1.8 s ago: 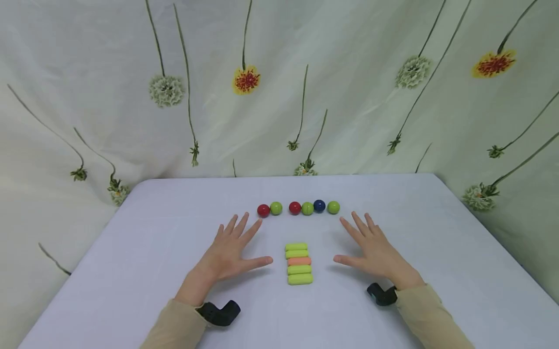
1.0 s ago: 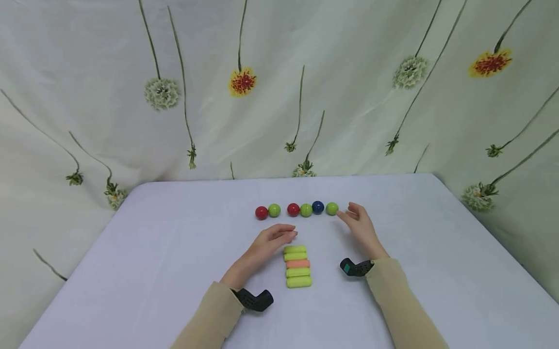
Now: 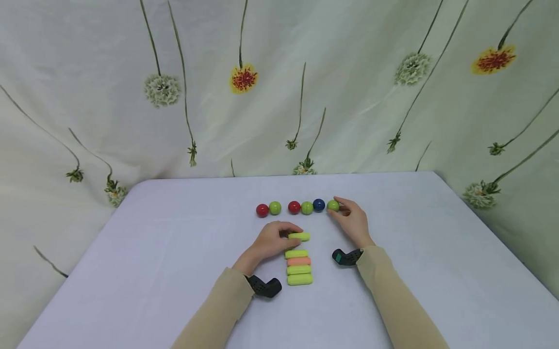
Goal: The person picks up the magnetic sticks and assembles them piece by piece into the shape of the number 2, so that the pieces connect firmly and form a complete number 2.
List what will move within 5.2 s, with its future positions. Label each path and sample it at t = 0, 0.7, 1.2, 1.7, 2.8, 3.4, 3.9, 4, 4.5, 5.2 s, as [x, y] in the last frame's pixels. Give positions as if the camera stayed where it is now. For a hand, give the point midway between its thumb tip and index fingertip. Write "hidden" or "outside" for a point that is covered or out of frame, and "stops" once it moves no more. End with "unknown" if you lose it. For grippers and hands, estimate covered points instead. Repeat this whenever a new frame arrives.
green magnetic ball: [333, 207] [327, 209] [318, 221] stops
yellow-green magnetic stick: [299, 237] [296, 223] [297, 223] [297, 225] [299, 225] stops
left hand: [290, 235] [288, 223] [287, 223] [287, 223] [289, 224] [286, 221] [265, 207] [260, 204] [251, 204] [253, 208]
right hand: [321, 204] [313, 208] [305, 219] stops

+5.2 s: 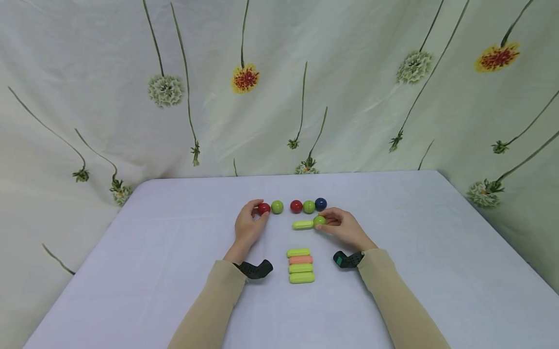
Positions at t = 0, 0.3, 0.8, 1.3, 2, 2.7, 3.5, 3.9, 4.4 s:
red magnetic ball: [264, 208] [263, 206] [266, 203] [279, 214] [284, 219] [285, 222] stops
left hand: [255, 207] [252, 203] [257, 200] [269, 211] [275, 219] stops

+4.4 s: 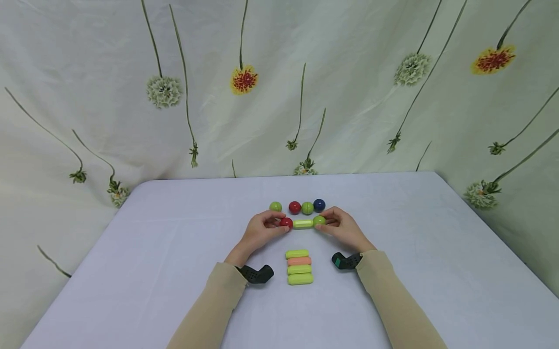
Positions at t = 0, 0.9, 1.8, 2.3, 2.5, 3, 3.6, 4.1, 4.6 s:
yellow-green magnetic stick: [297, 254] [297, 254] [297, 254] [296, 254] [297, 253] [299, 251] [304, 247] [308, 246] [318, 238]
right hand: [307, 221] [312, 219] [292, 245] [288, 251] [290, 249] [293, 248] [298, 245] [300, 246] [308, 238]

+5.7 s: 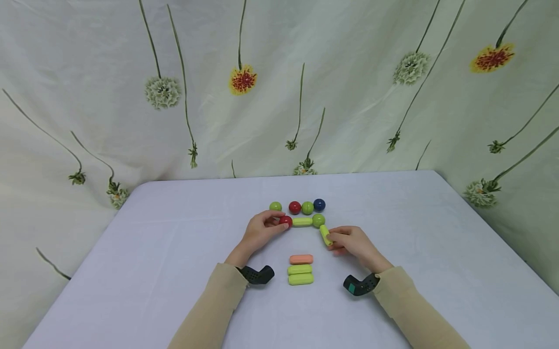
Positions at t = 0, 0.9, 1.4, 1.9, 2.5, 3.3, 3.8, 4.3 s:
green magnetic ball: [276, 207] [276, 207] [276, 207] [276, 209] [281, 212] [312, 235] [321, 244] [324, 249]
left hand: [275, 220] [275, 220] [262, 206] [266, 206] [270, 211] [299, 236] [309, 244] [313, 248]

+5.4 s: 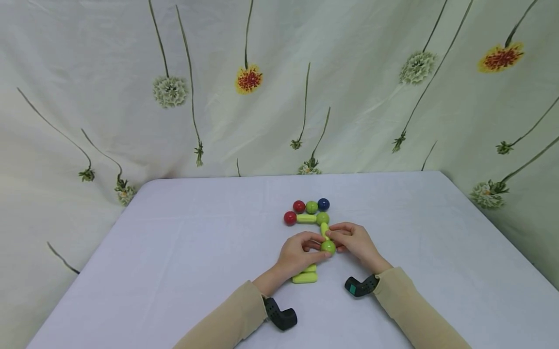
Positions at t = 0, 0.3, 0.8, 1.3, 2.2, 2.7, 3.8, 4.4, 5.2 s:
salmon-pink magnetic stick: [307, 258] [307, 258] [307, 258] [309, 257] [308, 242] [312, 246] stops
left hand: [316, 246] [315, 244] [310, 244] [299, 255] [298, 241] [301, 244] [301, 242] [284, 205] [291, 204]
right hand: [317, 230] [317, 232] [317, 243] stops

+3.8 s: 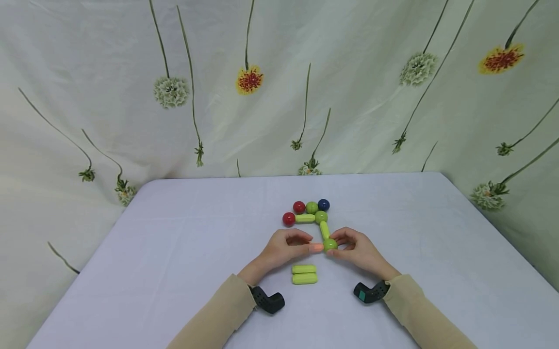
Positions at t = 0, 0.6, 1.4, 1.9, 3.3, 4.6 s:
red magnetic ball: [299, 207] [299, 207] [299, 207] [292, 200] [292, 243] [294, 247]
left hand: [302, 243] [284, 205] [291, 204] [283, 197] [282, 240] [284, 245]

